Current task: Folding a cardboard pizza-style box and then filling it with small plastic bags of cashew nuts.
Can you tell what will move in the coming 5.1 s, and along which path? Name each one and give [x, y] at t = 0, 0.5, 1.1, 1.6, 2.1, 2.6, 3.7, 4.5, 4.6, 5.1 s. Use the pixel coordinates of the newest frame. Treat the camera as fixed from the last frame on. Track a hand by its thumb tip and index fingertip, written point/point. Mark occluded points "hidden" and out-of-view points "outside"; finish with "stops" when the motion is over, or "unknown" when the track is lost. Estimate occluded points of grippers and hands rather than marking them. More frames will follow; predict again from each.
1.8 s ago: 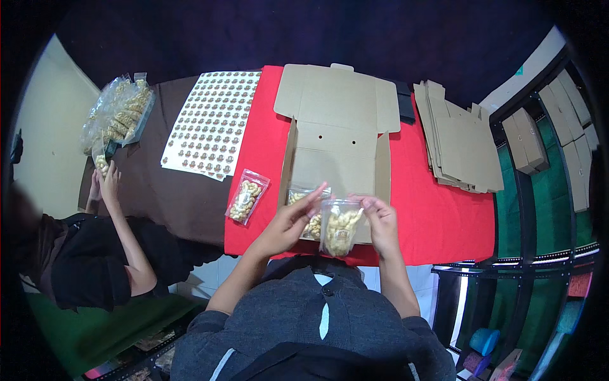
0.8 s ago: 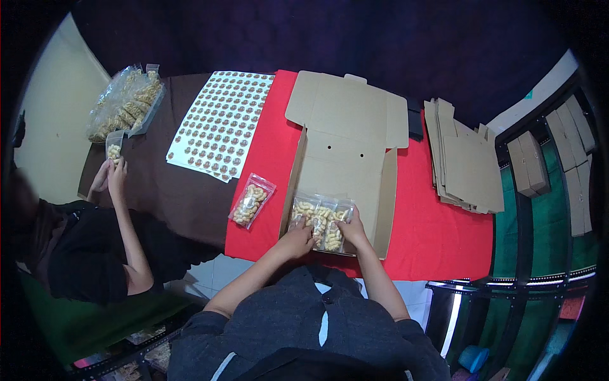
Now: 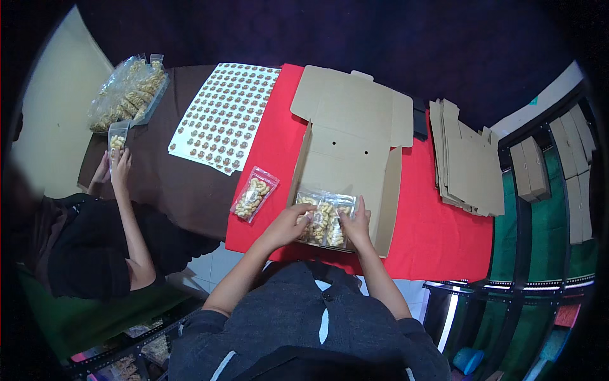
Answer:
clear zip bag of cashews: [253, 195] [257, 193] [248, 184] [243, 179] [278, 184] [314, 194] [321, 199] [322, 205] stops
left hand: [308, 216]/[310, 209] [242, 194]/[244, 191] [242, 199]/[236, 180] [242, 190]/[240, 169] [264, 193]/[269, 175] [308, 217]/[298, 182] [319, 225]/[306, 185] [324, 246]/[302, 188] [323, 248]/[301, 186] [313, 221]/[306, 186]
right hand: [337, 214]/[359, 199] [263, 206]/[259, 207] [260, 190]/[262, 176] [255, 188]/[267, 167] [286, 190]/[284, 180] [321, 194]/[317, 179] [320, 210]/[324, 185] [311, 224]/[318, 190] [313, 220]/[319, 188] [318, 217]/[318, 191]

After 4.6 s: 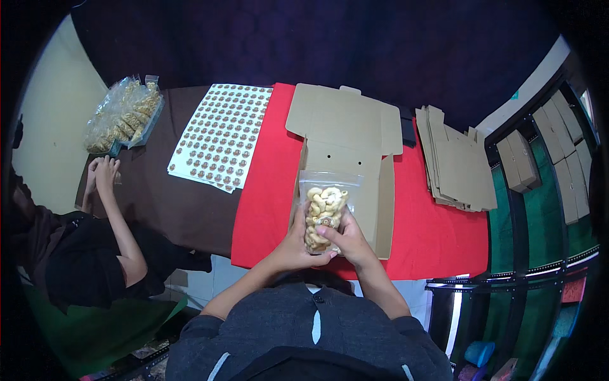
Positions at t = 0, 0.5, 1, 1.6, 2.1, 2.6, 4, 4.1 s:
clear zip bag of cashews: [325, 213] [324, 212] [323, 212] [323, 234] [319, 243] [331, 234] [313, 241] [312, 245]
left hand: [329, 253]/[304, 197] [319, 227]/[309, 196] [310, 217]/[309, 197] [321, 225]/[293, 181] [313, 223]/[288, 178] [304, 221]/[297, 186] [309, 225]/[275, 188] [306, 224]/[267, 187]
right hand: [319, 227]/[322, 197] [323, 223]/[321, 200] [329, 215]/[322, 199] [330, 221]/[330, 219] [330, 223]/[324, 220] [352, 210]/[340, 209] [323, 223]/[346, 190] [324, 222]/[346, 190]

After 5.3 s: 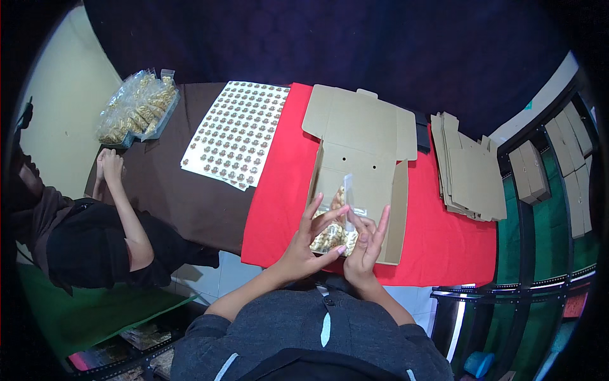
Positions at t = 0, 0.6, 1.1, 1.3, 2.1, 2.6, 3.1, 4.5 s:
clear zip bag of cashews: [340, 205] [335, 227] [334, 236] [337, 244] [333, 239] [382, 228] [366, 238] [368, 240]
left hand: [341, 251]/[321, 194] [335, 241]/[306, 191] [329, 236]/[309, 196] [323, 231]/[305, 194] [314, 211]/[311, 189] [330, 233]/[332, 218] [326, 244]/[322, 234] [253, 230]/[252, 221]
right hand: [358, 232]/[384, 208] [331, 230]/[372, 198] [343, 232]/[345, 231] [349, 228]/[345, 228] [350, 247]/[347, 219] [382, 230]/[390, 225] [366, 238]/[372, 236] [266, 238]/[262, 239]

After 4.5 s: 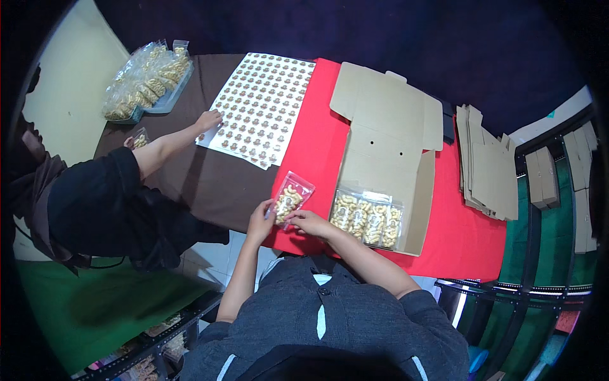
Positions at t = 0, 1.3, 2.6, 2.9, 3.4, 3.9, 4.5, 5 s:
clear zip bag of cashews: [290, 199] [378, 196] [425, 230] stops
left hand: [274, 211]/[272, 201] [355, 204]/[351, 190] [387, 226]/[390, 217] [387, 225]/[389, 214] [388, 218]/[389, 210] [390, 219]/[393, 213] [394, 228]/[392, 218] [394, 222]/[393, 214]
right hand: [288, 220]/[284, 220] [376, 207]/[365, 205] [402, 239]/[400, 219] [403, 235]/[399, 217] [412, 224]/[399, 212] [412, 228]/[400, 215] [401, 237]/[400, 212] [404, 234]/[404, 212]

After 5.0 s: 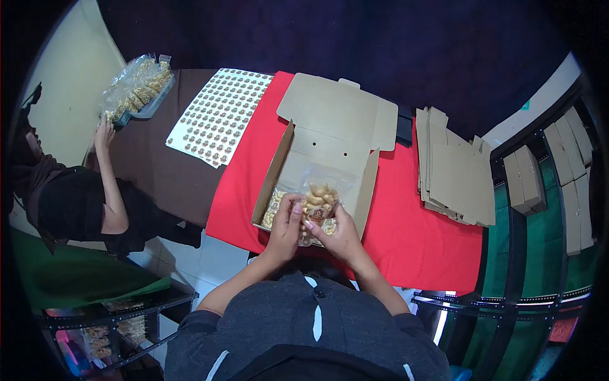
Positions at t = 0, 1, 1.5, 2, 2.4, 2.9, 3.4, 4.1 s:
clear zip bag of cashews: [320, 204] [315, 240] [310, 242] [320, 256] [364, 208] [355, 211] [350, 220] [349, 223]
left hand: [298, 206]/[303, 200] [309, 225]/[297, 187] [302, 229]/[282, 178] [303, 237]/[287, 183] [320, 228]/[323, 186] [343, 256]/[342, 247] [337, 259]/[331, 241] [332, 257]/[330, 243]
right hand: [312, 219]/[320, 200] [328, 224]/[326, 219] [323, 232]/[322, 225] [336, 240]/[328, 237] [387, 197]/[372, 195] [366, 192]/[363, 189] [359, 199]/[359, 198] [360, 203]/[360, 206]

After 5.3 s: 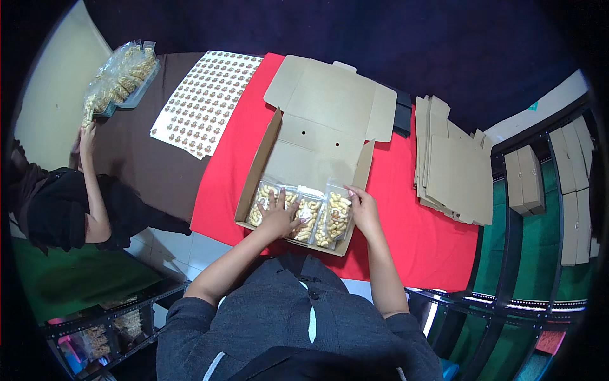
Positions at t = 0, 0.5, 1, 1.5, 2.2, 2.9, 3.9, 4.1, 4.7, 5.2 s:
clear zip bag of cashews: [336, 213] [306, 217] [308, 220] [319, 192] [319, 218] [322, 221] [321, 191] [319, 199] [315, 208] [303, 226]
left hand: [305, 222]/[299, 201] [315, 199]/[302, 161] [307, 203]/[304, 167] [316, 207]/[304, 169] [309, 203]/[304, 169] [315, 212]/[306, 173] [307, 200]/[304, 177] [312, 203]/[307, 183] [303, 207]/[303, 188] [302, 201]/[286, 166]
right hand: [352, 192]/[347, 188] [323, 201]/[319, 199] [328, 206]/[321, 206] [336, 194]/[332, 185] [327, 202]/[328, 195] [352, 197]/[340, 197] [334, 196]/[341, 180] [321, 200]/[322, 185] [333, 188]/[327, 183] [317, 204]/[313, 206]

